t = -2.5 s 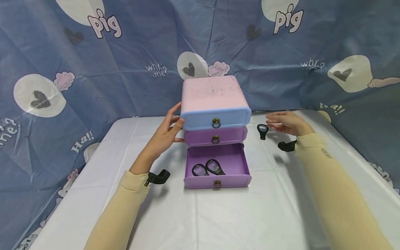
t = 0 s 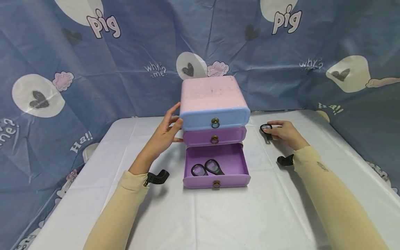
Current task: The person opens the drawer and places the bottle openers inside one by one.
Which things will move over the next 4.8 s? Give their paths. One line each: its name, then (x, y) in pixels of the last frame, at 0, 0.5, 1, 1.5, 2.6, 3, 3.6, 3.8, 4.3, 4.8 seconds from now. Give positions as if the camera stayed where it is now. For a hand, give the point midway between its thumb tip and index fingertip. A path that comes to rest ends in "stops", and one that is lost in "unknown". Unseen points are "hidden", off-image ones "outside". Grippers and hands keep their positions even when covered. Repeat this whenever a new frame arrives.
black ring-shaped bottle opener: (266, 131) (267, 129) (265, 133) (262, 144) (232, 161) (228, 163) stops
right hand: (261, 126) (261, 124) (258, 129) (253, 140) (227, 155) (226, 156) (227, 153) (227, 155) (220, 180) (213, 194)

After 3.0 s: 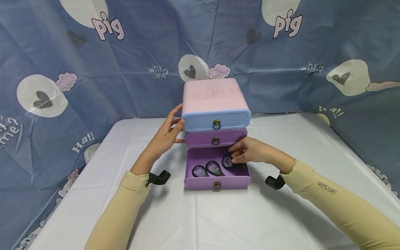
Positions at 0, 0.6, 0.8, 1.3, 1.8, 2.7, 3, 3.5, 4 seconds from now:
purple drawer with brass ring pull: (217, 173) (217, 173) (217, 173) (217, 173) (217, 173) (217, 173) (219, 172) (217, 162) (215, 154)
right hand: (227, 157) (228, 155) (228, 156) (221, 181) (214, 195) (215, 200) (220, 191) (217, 178) (213, 166)

